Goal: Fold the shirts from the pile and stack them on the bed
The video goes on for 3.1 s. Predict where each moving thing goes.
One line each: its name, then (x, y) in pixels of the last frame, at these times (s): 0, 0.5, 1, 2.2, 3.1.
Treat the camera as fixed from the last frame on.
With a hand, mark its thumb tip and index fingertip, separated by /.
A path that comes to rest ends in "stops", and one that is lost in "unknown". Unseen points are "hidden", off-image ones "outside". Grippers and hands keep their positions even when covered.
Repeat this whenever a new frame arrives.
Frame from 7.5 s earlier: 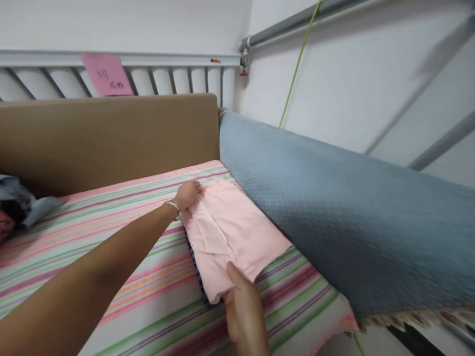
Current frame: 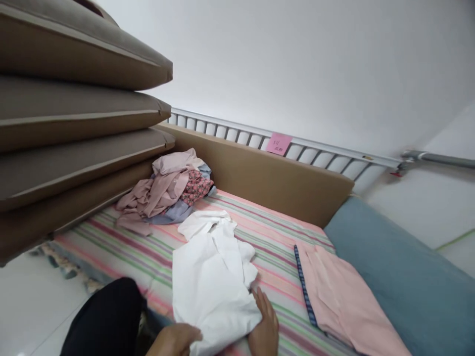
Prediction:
white shirt: hidden (178, 268) (155, 277) (137, 315) (128, 308)
right hand: (250, 309)/(251, 291) (244, 319)/(247, 303) (207, 338)/(209, 310) (209, 308)/(208, 303) (175, 336)/(181, 307)

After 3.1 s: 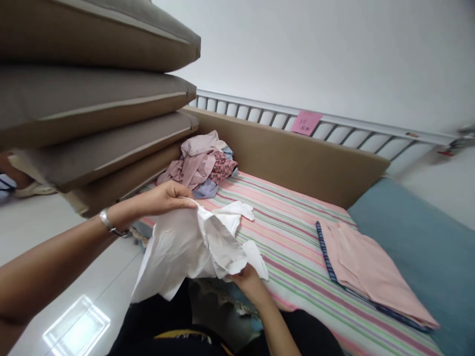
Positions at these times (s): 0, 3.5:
white shirt: (199, 245) (254, 246)
left hand: (195, 208)/(186, 210) (201, 225)/(202, 222)
right hand: (228, 270)/(227, 254) (307, 285)/(299, 277)

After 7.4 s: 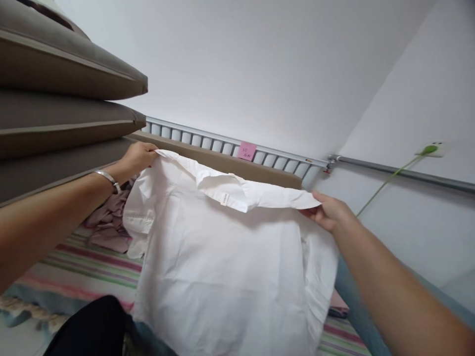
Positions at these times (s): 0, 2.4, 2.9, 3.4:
white shirt: (226, 267) (211, 269) (238, 198) (215, 263)
left hand: (158, 151)/(157, 156) (155, 192)/(156, 194) (153, 161)/(155, 161) (145, 270)/(148, 271)

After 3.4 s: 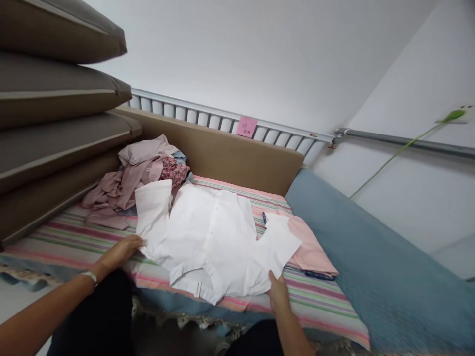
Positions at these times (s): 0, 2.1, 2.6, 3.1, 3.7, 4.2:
white shirt: (212, 237) (211, 247) (185, 231) (191, 227) (190, 227) (186, 237)
left hand: (143, 245)/(146, 246) (202, 267)/(208, 251) (192, 221)/(195, 226) (196, 222)/(201, 227) (196, 222)/(202, 230) (191, 222)/(189, 230)
right hand: (266, 267)/(269, 261) (282, 240)/(285, 245) (218, 229)/(218, 233) (247, 204)/(250, 206) (241, 199)/(242, 202) (221, 202)/(224, 203)

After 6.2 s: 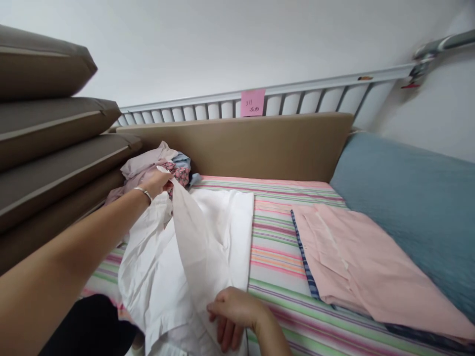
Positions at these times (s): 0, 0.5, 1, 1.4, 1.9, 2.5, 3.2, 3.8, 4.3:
white shirt: (189, 262) (205, 257) (209, 254) (199, 254) (196, 266) (188, 262) (181, 258) (180, 247) (195, 231)
left hand: (177, 176)/(174, 176) (228, 177)/(225, 179) (244, 192)/(238, 189) (243, 212)/(243, 201) outside/(235, 328) unknown
right hand: (212, 310)/(212, 321) (222, 267)/(220, 268) (232, 270)/(231, 279) (227, 275)/(228, 285) (237, 265)/(246, 252) (216, 284)/(225, 264) (165, 284)/(176, 263) (173, 214)/(180, 214) (186, 205)/(190, 203)

